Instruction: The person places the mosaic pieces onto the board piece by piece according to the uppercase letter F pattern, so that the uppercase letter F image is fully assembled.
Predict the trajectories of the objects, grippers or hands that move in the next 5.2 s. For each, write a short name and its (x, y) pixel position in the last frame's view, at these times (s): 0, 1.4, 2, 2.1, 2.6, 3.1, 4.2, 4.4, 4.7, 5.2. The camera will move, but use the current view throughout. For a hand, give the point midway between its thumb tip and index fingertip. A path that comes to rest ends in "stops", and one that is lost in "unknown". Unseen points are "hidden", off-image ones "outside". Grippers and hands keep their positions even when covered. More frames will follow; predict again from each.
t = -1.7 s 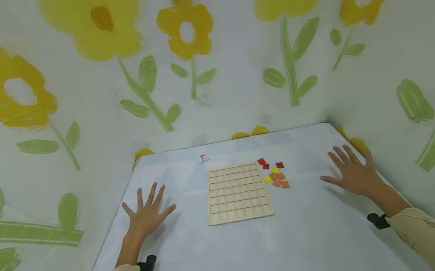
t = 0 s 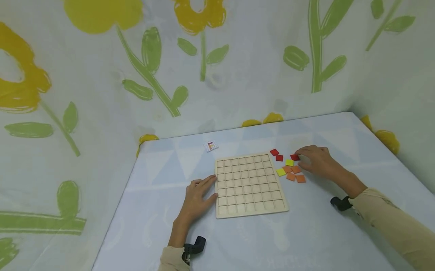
red square tile: (294, 157) (280, 154) (258, 156) (255, 156) (245, 160) (238, 163) (234, 167) stops
right hand: (298, 160) (281, 157) (259, 159) (256, 160) (245, 163) (238, 166) (234, 169) (238, 166) (250, 160) (269, 156)

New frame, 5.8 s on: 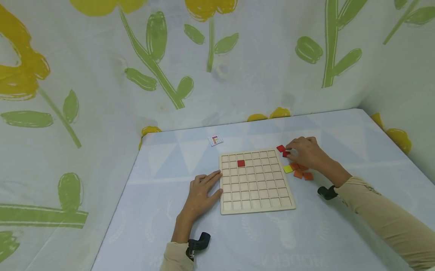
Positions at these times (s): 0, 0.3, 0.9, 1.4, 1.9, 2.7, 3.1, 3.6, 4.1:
red square tile: (285, 154) (286, 154) (287, 154) (284, 154) (276, 154) (262, 157) (257, 158) (252, 160) (249, 161)
right hand: (287, 154) (287, 155) (288, 156) (285, 156) (278, 156) (264, 159) (258, 161) (253, 163) (250, 163)

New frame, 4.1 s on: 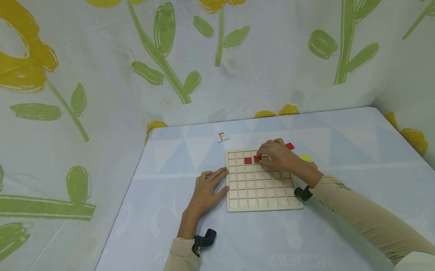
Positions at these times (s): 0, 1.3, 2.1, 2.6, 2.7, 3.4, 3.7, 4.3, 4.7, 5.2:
red square tile: (290, 146) (290, 146) (290, 146) (290, 147) (289, 147) (292, 147) (292, 147) (282, 149) (277, 151) (271, 155)
right hand: (258, 161) (265, 157) (286, 149) (290, 147) (290, 148) (289, 150) (289, 149) (281, 153) (275, 155) (269, 157)

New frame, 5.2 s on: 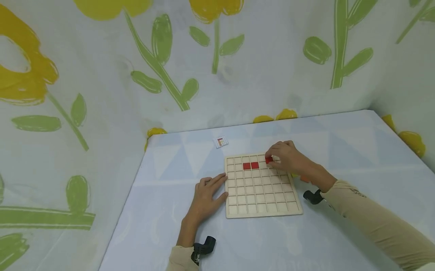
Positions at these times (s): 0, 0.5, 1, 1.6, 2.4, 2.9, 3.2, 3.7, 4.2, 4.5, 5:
right hand: (267, 162) (261, 166) (261, 166) (260, 166) (274, 162) (286, 164) (293, 166) (303, 172) (311, 179) (314, 183) (317, 183)

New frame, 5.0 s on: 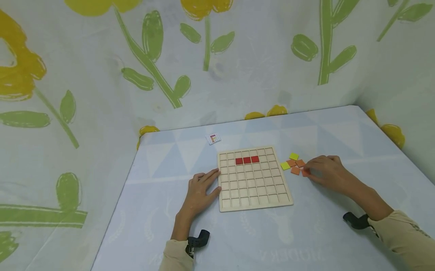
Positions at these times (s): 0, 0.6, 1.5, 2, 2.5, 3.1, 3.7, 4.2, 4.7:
orange square tile: (305, 172) (300, 170) (285, 164) (275, 163) (264, 162) (252, 163) (244, 165) (239, 167) (239, 167)
right hand: (306, 175) (302, 172) (286, 167) (276, 167) (264, 166) (252, 166) (242, 169) stops

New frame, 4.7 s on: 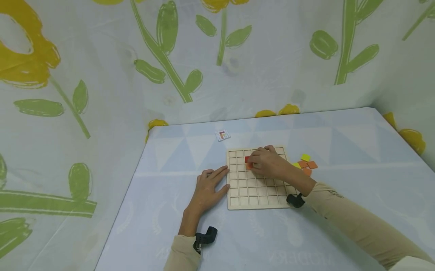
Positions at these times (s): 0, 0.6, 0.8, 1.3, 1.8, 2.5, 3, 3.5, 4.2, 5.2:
orange square tile: (307, 172) (307, 172) (307, 172) (307, 172) (307, 172) (308, 171) (303, 168) (292, 166) (281, 165) (265, 166)
right hand: (250, 169) (270, 167) (281, 166) (296, 166) (304, 172) (308, 176) (302, 171) (292, 169) (280, 168) (264, 171)

